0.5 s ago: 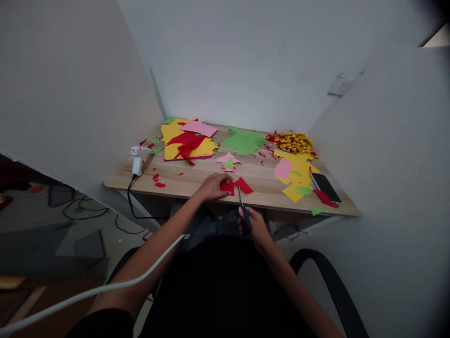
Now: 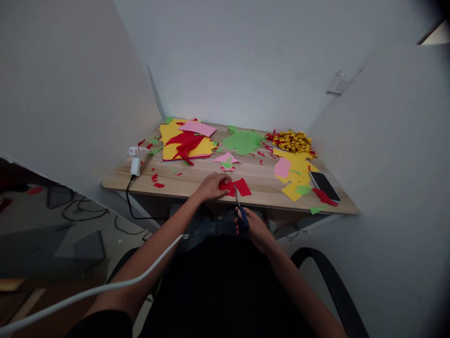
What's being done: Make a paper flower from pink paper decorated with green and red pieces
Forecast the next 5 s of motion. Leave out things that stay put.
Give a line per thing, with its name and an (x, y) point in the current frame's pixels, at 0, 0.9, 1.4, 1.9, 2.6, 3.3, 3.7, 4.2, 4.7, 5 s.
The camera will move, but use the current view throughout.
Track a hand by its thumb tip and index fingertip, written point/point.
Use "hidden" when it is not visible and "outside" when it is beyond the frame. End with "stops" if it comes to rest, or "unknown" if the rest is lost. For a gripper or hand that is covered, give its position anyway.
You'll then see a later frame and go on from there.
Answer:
dark-handled scissors: (240, 207) (240, 205) (242, 203) (241, 205) (266, 178) (261, 169) (249, 174) (245, 173) stops
small red paper piece: (243, 187) (244, 188) (245, 192) (245, 191) (245, 191) (242, 174) (238, 172) (233, 164) stops
red paper strip: (226, 188) (225, 188) (224, 191) (225, 193) (191, 167) (201, 165) stops
left hand: (227, 192)/(230, 181) (226, 193)/(231, 178) (226, 196)/(234, 180) (228, 194)/(233, 182) (217, 176)/(221, 174) (243, 171)/(238, 166) (240, 169)/(233, 168) (235, 163)/(232, 164) stops
right hand: (235, 210)/(236, 211) (237, 203)/(236, 208) (235, 201)/(237, 208) (239, 204)/(237, 209) (263, 185)/(265, 177) (253, 171)/(261, 165) (246, 179)/(248, 167) (244, 180)/(246, 168) stops

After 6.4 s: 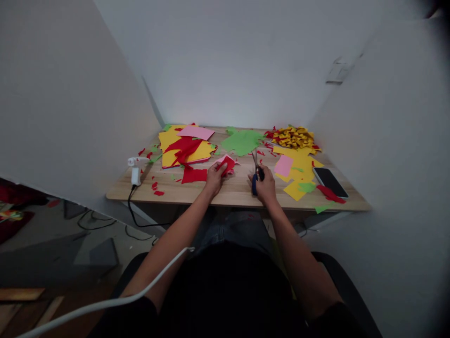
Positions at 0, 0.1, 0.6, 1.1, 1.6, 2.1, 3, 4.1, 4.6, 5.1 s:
dark-handled scissors: (256, 172) (258, 179) (246, 198) (247, 198) (246, 200) (246, 200) (242, 202) (243, 205) (247, 199) (250, 197)
small red paper piece: (227, 165) (229, 166) (233, 168) (233, 171) (232, 171) (230, 171) (227, 171) (224, 178) stops
left hand: (229, 163)/(225, 166) (230, 164)/(225, 166) (238, 170)/(227, 166) (238, 173)/(227, 169) (237, 173)/(224, 170) (237, 173)/(228, 167) (239, 174)/(229, 169) (239, 180)/(226, 175) (236, 178)/(228, 178) (229, 173)/(227, 171)
right hand: (250, 176)/(256, 168) (250, 180)/(255, 173) (234, 202)/(237, 187) (233, 208)/(237, 189) (232, 209)/(235, 191) (233, 208)/(234, 191) (230, 213)/(233, 198) (231, 216)/(230, 200) (232, 216)/(236, 199) (239, 204)/(245, 190)

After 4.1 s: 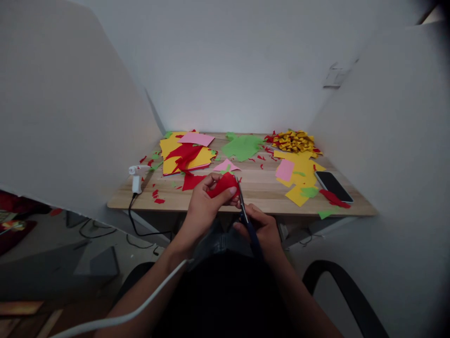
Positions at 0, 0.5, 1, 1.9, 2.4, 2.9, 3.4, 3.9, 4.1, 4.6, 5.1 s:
dark-handled scissors: (244, 213) (249, 207) (252, 204) (250, 209) (250, 200) (250, 168) (241, 149) (241, 156) (242, 152) (239, 153) (234, 155)
small red paper piece: (224, 186) (226, 187) (227, 185) (224, 183) (217, 180) (221, 164) (226, 150) (222, 155) (223, 151) (220, 147) (218, 146)
left hand: (239, 189)/(227, 183) (236, 187)/(228, 186) (229, 180)/(228, 178) (225, 180)/(220, 182) (223, 177)/(219, 178) (220, 163)/(214, 163) (226, 151)/(221, 152) (220, 156)/(220, 156) (223, 154)/(219, 150) (221, 149)/(215, 147) (222, 148)/(219, 150)
right hand: (233, 225)/(232, 209) (234, 226)/(238, 207) (240, 212)/(246, 196) (239, 217)/(239, 208) (239, 207)/(243, 196) (245, 173)/(248, 165) (239, 154)/(242, 146) (243, 161)/(242, 154) (241, 158)/(243, 150) (235, 159)/(239, 150) (233, 163)/(234, 153)

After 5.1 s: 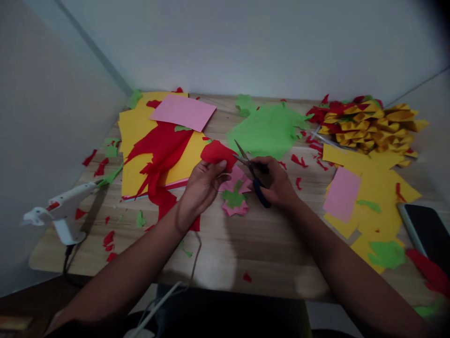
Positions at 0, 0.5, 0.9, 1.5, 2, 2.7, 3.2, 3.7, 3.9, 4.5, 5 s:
dark-handled scissors: (252, 169) (248, 172) (248, 175) (252, 187) (248, 188) (247, 183) (248, 186) (248, 185) (248, 184) (249, 185) (264, 171)
small red paper piece: (219, 155) (217, 160) (213, 159) (213, 156) (214, 156) (206, 154) (207, 153) (214, 162) (214, 162) (219, 161) (220, 161)
left hand: (228, 164)/(222, 162) (227, 166)/(224, 167) (224, 165)/(224, 166) (223, 167)/(219, 169) (225, 168)/(222, 168) (224, 160)/(220, 167) (224, 161)/(221, 168) (231, 169)/(227, 178) (230, 169)/(225, 177) (234, 168)/(227, 180) (232, 166)/(229, 177)
right hand: (248, 185)/(252, 164) (246, 188)/(247, 166) (247, 193)/(246, 170) (245, 206)/(243, 177) (242, 205)/(239, 178) (241, 198)/(239, 179) (241, 202)/(241, 180) (241, 202)/(239, 180) (243, 196)/(239, 180) (244, 198)/(243, 177) (252, 181)/(258, 164)

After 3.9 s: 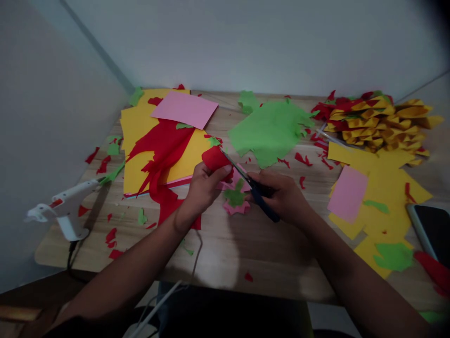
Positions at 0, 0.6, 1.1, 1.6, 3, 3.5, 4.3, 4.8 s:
dark-handled scissors: (250, 183) (252, 184) (267, 170) (259, 169) (260, 195) (265, 196) (274, 156) (272, 156)
small red paper piece: (216, 161) (221, 159) (222, 159) (215, 154) (222, 157) (217, 155) (201, 151) (215, 156)
left hand: (232, 167)/(227, 176) (236, 167)/(229, 178) (234, 164)/(231, 175) (216, 152)/(226, 152) (226, 158)/(241, 158) (217, 153)/(232, 149) (200, 143)/(212, 144) (218, 152)/(228, 158)
right hand: (245, 195)/(241, 178) (246, 197)/(245, 176) (255, 180)/(261, 163) (255, 183)/(259, 163) (257, 209)/(244, 196) (261, 208)/(255, 194) (276, 167)/(280, 151) (276, 169)/(277, 154)

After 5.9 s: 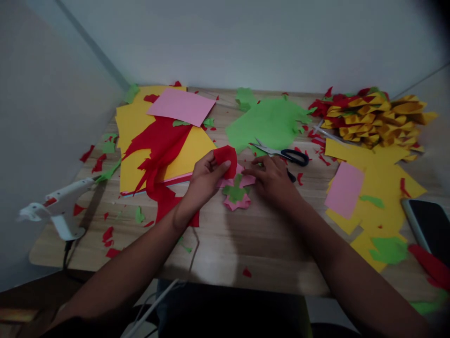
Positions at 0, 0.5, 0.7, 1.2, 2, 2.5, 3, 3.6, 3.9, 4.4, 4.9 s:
small red paper piece: (226, 161) (242, 175) (240, 171) (227, 162) (235, 161) (236, 160) (238, 165) (237, 165) (236, 164) (236, 163) (240, 161)
left hand: (234, 162)/(230, 159) (245, 179)/(242, 159) (241, 173)/(237, 167) (226, 160)/(216, 174) (233, 167)/(231, 163) (231, 170)/(231, 155) (231, 171)/(233, 155) (230, 172)/(232, 154) (230, 171)/(230, 154) (230, 172)/(232, 155) (230, 166)/(229, 146)
right hand: (258, 175)/(245, 171) (249, 174)/(249, 177) (251, 175)/(248, 175) (250, 179)/(242, 180) (240, 179)/(233, 175) (239, 178)/(235, 168) (243, 177)/(238, 167) (239, 200)/(228, 188) (241, 191)/(232, 186) (252, 182)/(238, 172) (249, 172)/(249, 156)

